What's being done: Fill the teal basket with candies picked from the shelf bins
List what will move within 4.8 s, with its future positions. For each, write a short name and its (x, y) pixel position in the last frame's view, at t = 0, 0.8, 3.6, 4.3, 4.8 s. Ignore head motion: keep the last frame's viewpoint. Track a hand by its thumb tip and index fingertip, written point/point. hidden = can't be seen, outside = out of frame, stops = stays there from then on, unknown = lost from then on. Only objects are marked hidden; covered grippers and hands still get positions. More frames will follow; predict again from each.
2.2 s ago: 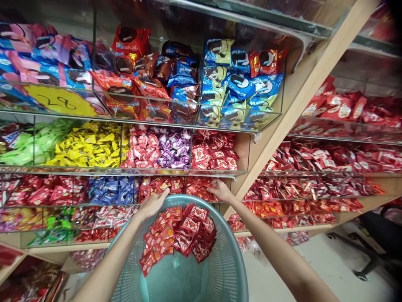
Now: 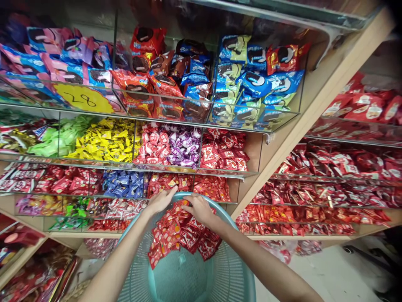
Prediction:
right hand: (182, 207)/(183, 200) (201, 187)/(199, 186) (178, 221)/(178, 220) (178, 220)/(179, 220) (197, 193)/(195, 193)

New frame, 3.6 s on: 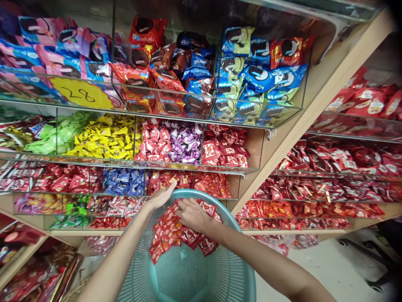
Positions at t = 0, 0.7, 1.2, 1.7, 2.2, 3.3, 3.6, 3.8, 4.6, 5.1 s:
red-orange candy packet: hidden hidden hidden hidden (215, 189) (186, 201) (168, 207) (160, 214) (154, 221) hidden
right hand: (180, 218)/(180, 216) (180, 217)/(181, 217) (198, 190)/(197, 189) (210, 192)/(211, 187) (220, 192)/(220, 184) (186, 204)/(182, 193) (170, 210)/(165, 205) (161, 214)/(156, 213) (157, 219)/(155, 218) (159, 218)/(159, 216)

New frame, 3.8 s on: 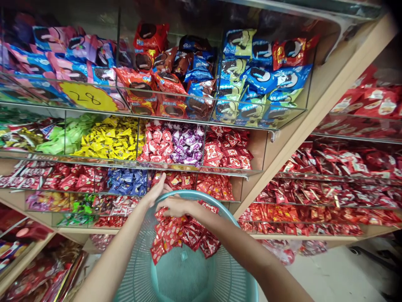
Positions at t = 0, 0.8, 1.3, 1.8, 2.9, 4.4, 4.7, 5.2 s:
red-orange candy packet: (161, 214) (155, 222) hidden hidden hidden hidden hidden hidden
red-orange candy packet: hidden hidden hidden hidden hidden (215, 192) (200, 203) (190, 200)
left hand: (166, 175)/(172, 193) (168, 176)/(173, 193) (169, 175)/(174, 193) (170, 177)/(174, 192) (171, 194)/(174, 191) stops
right hand: (163, 215)/(157, 214) (159, 219)/(157, 218) (161, 219)/(160, 216) (161, 218)/(160, 215) (214, 198)/(212, 190) (219, 200)/(217, 183) (202, 205)/(198, 190) (196, 200)/(194, 198)

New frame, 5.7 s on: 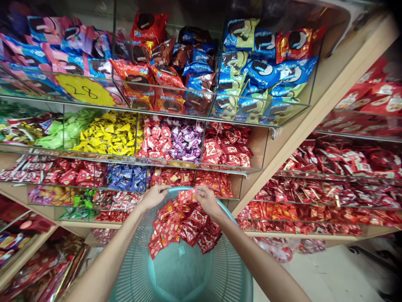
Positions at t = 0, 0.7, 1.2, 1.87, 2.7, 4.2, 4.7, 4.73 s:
red-orange candy packet: hidden hidden hidden (222, 179) (183, 204) (168, 205) stops
right hand: (192, 194)/(193, 191) (196, 188)/(197, 187) (221, 188)/(223, 186) (226, 178)/(220, 181) (191, 214)/(184, 202) (171, 209)/(164, 198) (169, 208)/(168, 205) (169, 208)/(168, 205)

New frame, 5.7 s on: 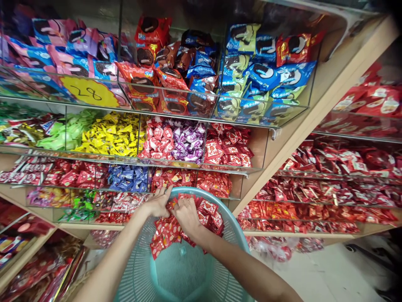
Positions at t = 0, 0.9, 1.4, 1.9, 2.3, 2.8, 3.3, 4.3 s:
left hand: (167, 215)/(172, 186) (169, 213)/(173, 185) (171, 212)/(173, 185) (172, 213)/(172, 185) (171, 207)/(172, 185) stops
right hand: (175, 209)/(177, 210) (186, 222)/(190, 221) (177, 239)/(175, 244) (168, 236)/(167, 240) (166, 227)/(165, 231) (178, 207)/(183, 210) (182, 255)/(183, 252) (205, 181)/(212, 183)

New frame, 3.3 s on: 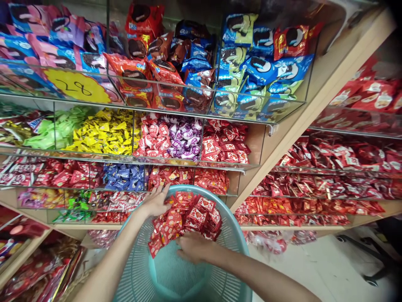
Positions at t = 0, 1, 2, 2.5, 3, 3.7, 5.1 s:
red-orange candy packet: hidden hidden (216, 185) (201, 188) (203, 195) (196, 200) (195, 217)
left hand: (171, 204)/(170, 183) (171, 205)/(169, 183) (171, 204)/(169, 183) (171, 205)/(169, 183) (172, 205)/(170, 183) (177, 195)/(170, 183) (179, 196)/(170, 182)
right hand: (180, 253)/(181, 249) (202, 178)/(210, 181) (217, 191)/(216, 180) (204, 198)/(202, 182) (205, 202)/(198, 192) (204, 198)/(199, 204) (196, 212)/(193, 209)

